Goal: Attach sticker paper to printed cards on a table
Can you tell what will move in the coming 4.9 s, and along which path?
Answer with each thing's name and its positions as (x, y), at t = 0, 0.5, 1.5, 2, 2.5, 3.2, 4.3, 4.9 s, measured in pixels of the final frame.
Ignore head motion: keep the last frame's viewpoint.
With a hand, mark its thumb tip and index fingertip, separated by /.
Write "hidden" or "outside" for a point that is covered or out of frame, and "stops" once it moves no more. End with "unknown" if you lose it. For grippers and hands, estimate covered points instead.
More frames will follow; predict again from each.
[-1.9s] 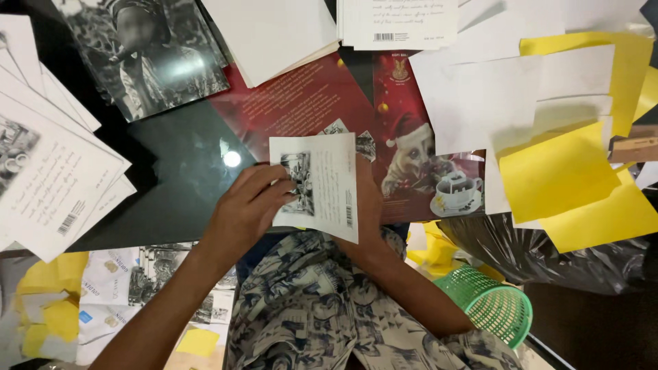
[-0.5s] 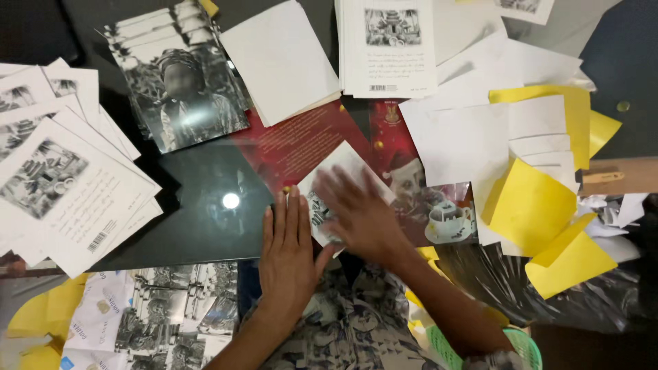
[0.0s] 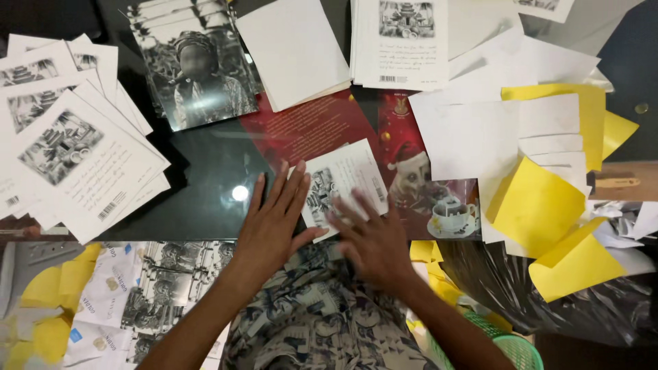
printed temple card: (342, 188) (320, 183) (37, 133) stops
printed temple sticker card: (405, 39) (405, 39) (445, 17) (466, 116) (362, 184) (364, 181) (366, 169) (370, 168)
blank white adhesive sheet: (293, 51) (293, 51) (291, 42) (332, 173) (331, 156) stops
left hand: (327, 232)/(312, 176) (365, 271)/(342, 208) (310, 100)/(298, 78) (317, 233)/(335, 208) (317, 215)/(316, 203) (341, 228)/(356, 224) (337, 224)/(341, 200) (348, 216)/(347, 200)
right hand: (332, 247)/(321, 210) (345, 204)/(353, 187) (467, 19)/(469, 27) (486, 170)/(472, 181) (348, 225)/(344, 217) (351, 224)/(354, 227) (347, 212)/(350, 212) (355, 216)/(348, 216)

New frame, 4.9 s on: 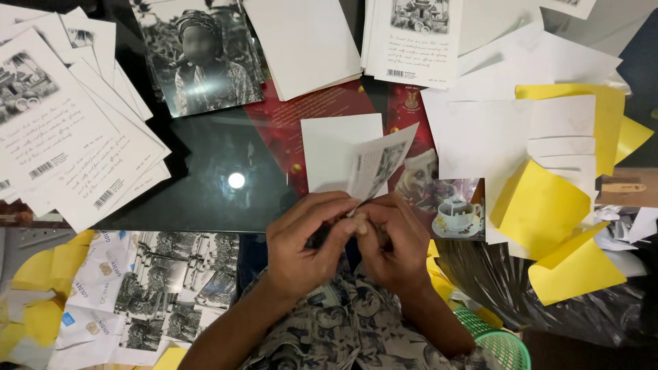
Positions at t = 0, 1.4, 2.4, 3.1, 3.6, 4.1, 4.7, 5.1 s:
printed temple sticker card: (380, 166) (445, 264) (355, 210) (355, 207) (357, 210) (361, 210) (352, 228) (340, 240)
blank white adhesive sheet: (339, 152) (344, 166) (353, 172) (351, 169) hidden hidden hidden hidden
left hand: (357, 216)/(356, 199) (351, 191)/(354, 153) (313, 176)/(322, 186) (313, 175)/(309, 196) (312, 176)/(315, 187) (314, 175)/(317, 188) (312, 180)/(304, 190) (296, 182)/(300, 196)
right hand: (363, 216)/(356, 216) (450, 250)/(479, 217) (393, 176)/(389, 185) (388, 170)/(383, 184) (390, 169)/(392, 188) (389, 166)/(394, 187) (387, 176)/(390, 179) (398, 211)/(392, 196)

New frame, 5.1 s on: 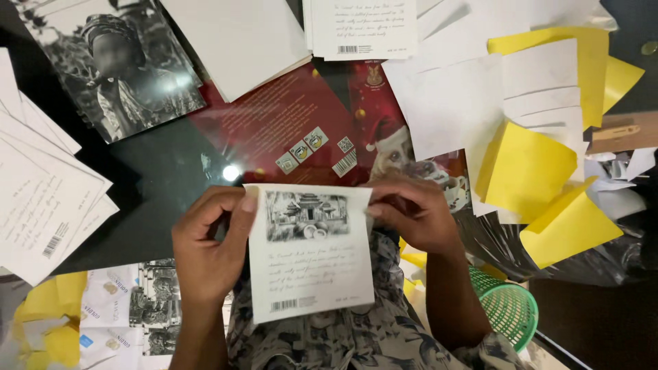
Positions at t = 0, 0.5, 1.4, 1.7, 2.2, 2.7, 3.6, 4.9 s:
printed temple sticker card: (311, 252) (333, 261) (276, 176) (293, 176) (321, 177) (310, 173) (333, 150) (342, 202)
blank white adhesive sheet: hidden (339, 185) (345, 140) stops
white backing sheet: hidden hidden (305, 174) (295, 182) (404, 121) (489, 137) stops
black-and-white portrait photo: (121, 67) (121, 67) (121, 67) (121, 67) (121, 67) (121, 67) (169, 126) (250, 207)
left hand: (252, 198)/(260, 211) (282, 213)/(258, 182) (282, 204)/(283, 189) (298, 203)/(288, 182) (315, 232)/(344, 158) (311, 217)/(291, 157) (200, 187)/(202, 156) (288, 245)/(316, 231)
right hand: (370, 209)/(362, 192) (342, 196)/(336, 196) (386, 155)/(383, 159) (306, 167)/(327, 154) (423, 105)/(444, 94) (339, 139)/(330, 110) (359, 131)/(373, 82) (330, 240)/(335, 240)

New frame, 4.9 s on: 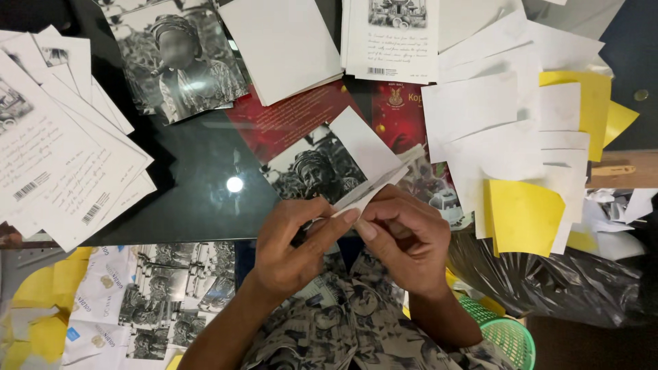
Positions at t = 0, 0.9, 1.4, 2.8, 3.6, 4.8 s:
printed temple sticker card: (372, 187) (330, 197) (348, 281) (347, 221) (347, 223) (301, 190)
black-and-white portrait photo: (314, 173) (314, 173) (314, 173) hidden (332, 136) (352, 183)
yellow backing sheet: hidden (349, 189) (359, 247) hidden hidden (338, 167)
left hand: (320, 221)/(349, 208) (299, 191)/(300, 197) (361, 274)/(348, 244) (299, 193)/(308, 205) (304, 189)/(305, 203) (281, 201)/(266, 173)
right hand: (357, 222)/(361, 223) (407, 209)/(404, 204) (346, 285)/(364, 266) (390, 180)/(385, 189) (384, 181)/(384, 193) (423, 190)/(420, 193)

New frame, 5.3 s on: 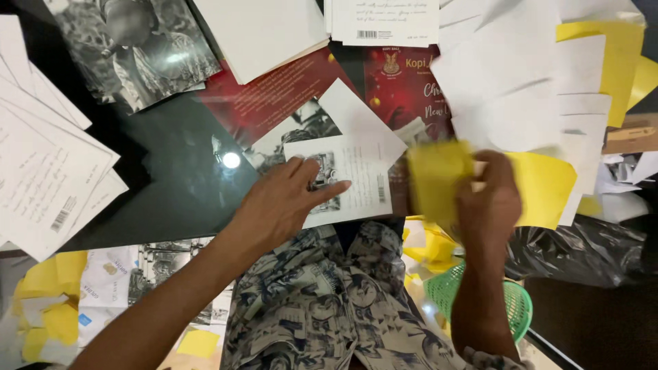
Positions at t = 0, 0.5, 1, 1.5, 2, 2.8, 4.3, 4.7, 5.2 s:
printed temple sticker card: (339, 177) (339, 139) (336, 156) (333, 150) (331, 153) (293, 172) outside stops
blank white adhesive sheet: (360, 118) (360, 118) (360, 118) (360, 118) (360, 118) (360, 118) (344, 148) (350, 167) (350, 167)
yellow backing sheet: (440, 183) (502, 192) stops
printed temple sticker card: hidden hidden hidden hidden hidden hidden (188, 161) (342, 199) (346, 192)
left hand: (318, 193)/(344, 186) (343, 187)/(317, 139) (337, 201)/(309, 155) (333, 203)/(307, 156) (329, 203)/(306, 158) (280, 162)/(255, 125) (163, 192)/(114, 178) (296, 242)/(306, 233) (320, 237)/(336, 228)
right hand: (472, 181)/(477, 157) (410, 152)/(401, 125) (332, 128)/(313, 101) (336, 141)/(316, 114) (358, 166)/(342, 131) (329, 190)/(319, 165) (345, 187)/(340, 152) (329, 238)/(327, 229) (340, 232)/(341, 230)

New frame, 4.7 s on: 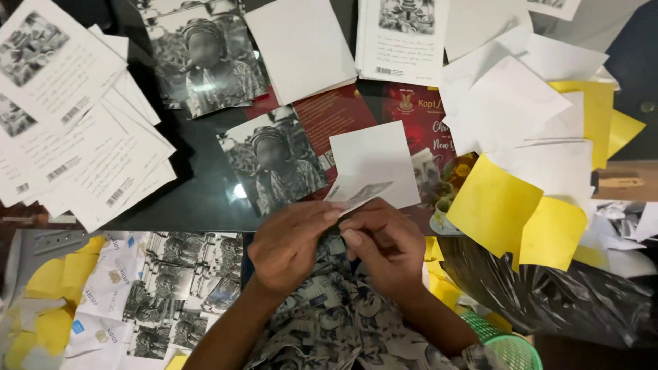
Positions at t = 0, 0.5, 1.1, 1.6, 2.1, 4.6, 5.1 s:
printed temple sticker card: (360, 195) (363, 191) (362, 170) (372, 177) (375, 176) (384, 220) (378, 219)
left hand: (318, 226)/(329, 215) (338, 227)/(353, 216) (344, 229)/(351, 209) (350, 217)/(360, 202) (353, 223)/(372, 210) unknown
right hand: (345, 231)/(344, 224) (355, 226)/(356, 226) (359, 214)/(359, 216) (373, 217)/(368, 217) (378, 222)/(375, 223) (433, 213)/(429, 206) (424, 209)/(421, 202)

